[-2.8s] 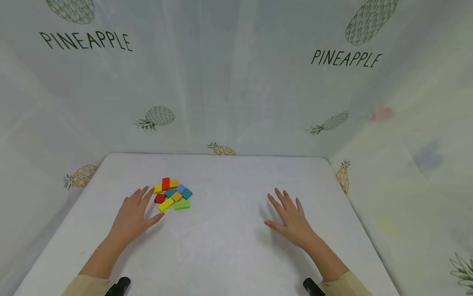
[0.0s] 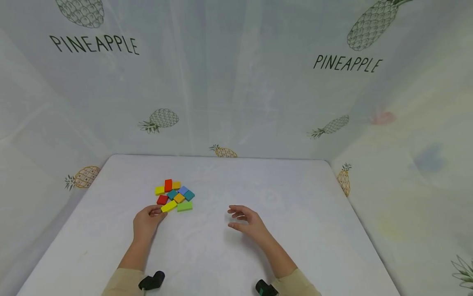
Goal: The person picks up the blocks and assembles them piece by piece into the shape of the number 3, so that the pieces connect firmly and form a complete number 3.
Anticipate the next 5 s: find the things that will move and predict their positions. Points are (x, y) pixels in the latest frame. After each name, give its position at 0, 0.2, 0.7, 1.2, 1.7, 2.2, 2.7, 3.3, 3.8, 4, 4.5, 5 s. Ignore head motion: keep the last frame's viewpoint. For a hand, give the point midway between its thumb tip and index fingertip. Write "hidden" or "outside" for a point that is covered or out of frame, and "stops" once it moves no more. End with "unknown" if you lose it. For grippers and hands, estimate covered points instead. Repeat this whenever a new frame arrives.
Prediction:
yellow rectangular block: (169, 206) (170, 207) (178, 203) (205, 198) (224, 196) (237, 200) (239, 203) stops
left hand: (161, 213) (161, 214) (170, 208) (198, 202) (219, 200) (232, 204) (233, 207) stops
right hand: (230, 218) (229, 217) (225, 212) (233, 205) (244, 201) (252, 202) (248, 206) (246, 209) stops

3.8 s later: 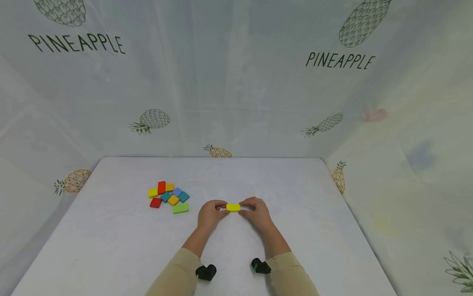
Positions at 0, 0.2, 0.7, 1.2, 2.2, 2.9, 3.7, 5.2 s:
left hand: (228, 211) (228, 211) (228, 211) (228, 210) (191, 204) (172, 208) stops
right hand: (240, 210) (240, 210) (240, 210) (240, 210) (215, 208) (192, 205) (183, 199) (185, 200)

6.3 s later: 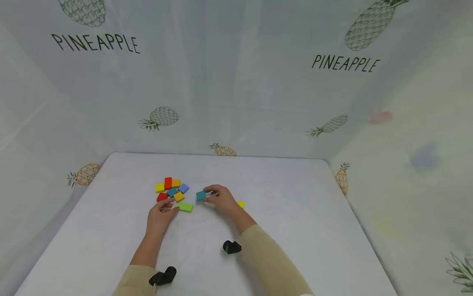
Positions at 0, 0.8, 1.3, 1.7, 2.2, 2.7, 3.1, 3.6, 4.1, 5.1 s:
teal square block: (201, 196) (228, 193) (242, 196) (248, 200) (252, 200) (249, 203) stops
left hand: (175, 205) (206, 202) (221, 203) (230, 204) (231, 206) stops
right hand: (202, 197) (232, 194) (246, 198) (252, 202) (256, 203) (253, 205) stops

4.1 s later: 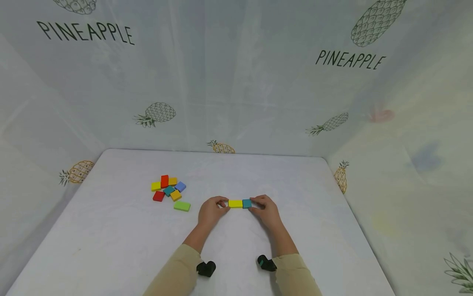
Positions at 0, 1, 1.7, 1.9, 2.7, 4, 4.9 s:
left hand: (230, 207) (230, 207) (226, 205) (218, 204) (177, 202) (162, 205) (162, 204)
right hand: (251, 206) (251, 206) (248, 201) (238, 198) (196, 198) (176, 197) (171, 198)

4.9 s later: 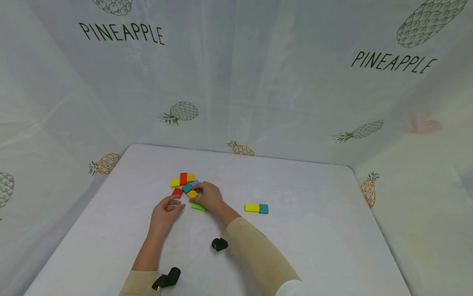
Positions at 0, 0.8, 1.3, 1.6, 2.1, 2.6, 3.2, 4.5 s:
orange square block: (192, 194) (201, 193) (219, 192) (231, 191) (250, 193) (265, 195) (272, 199) (271, 199)
left hand: (180, 202) (192, 202) (210, 202) (222, 201) (240, 203) (250, 206) (250, 212) (248, 211)
right hand: (189, 197) (200, 196) (218, 194) (231, 193) (251, 195) (267, 198) (274, 201) (276, 202)

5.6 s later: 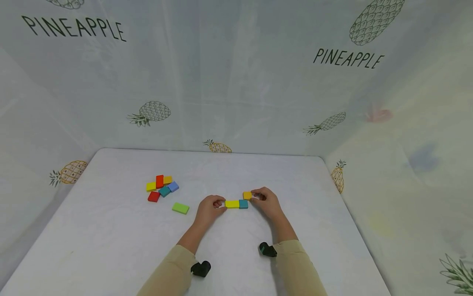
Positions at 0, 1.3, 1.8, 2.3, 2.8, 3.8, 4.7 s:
left hand: (226, 208) (208, 196) (186, 194) (168, 193) (157, 193) stops
right hand: (253, 198) (235, 187) (206, 188) (185, 187) (172, 186) (166, 181) (169, 181)

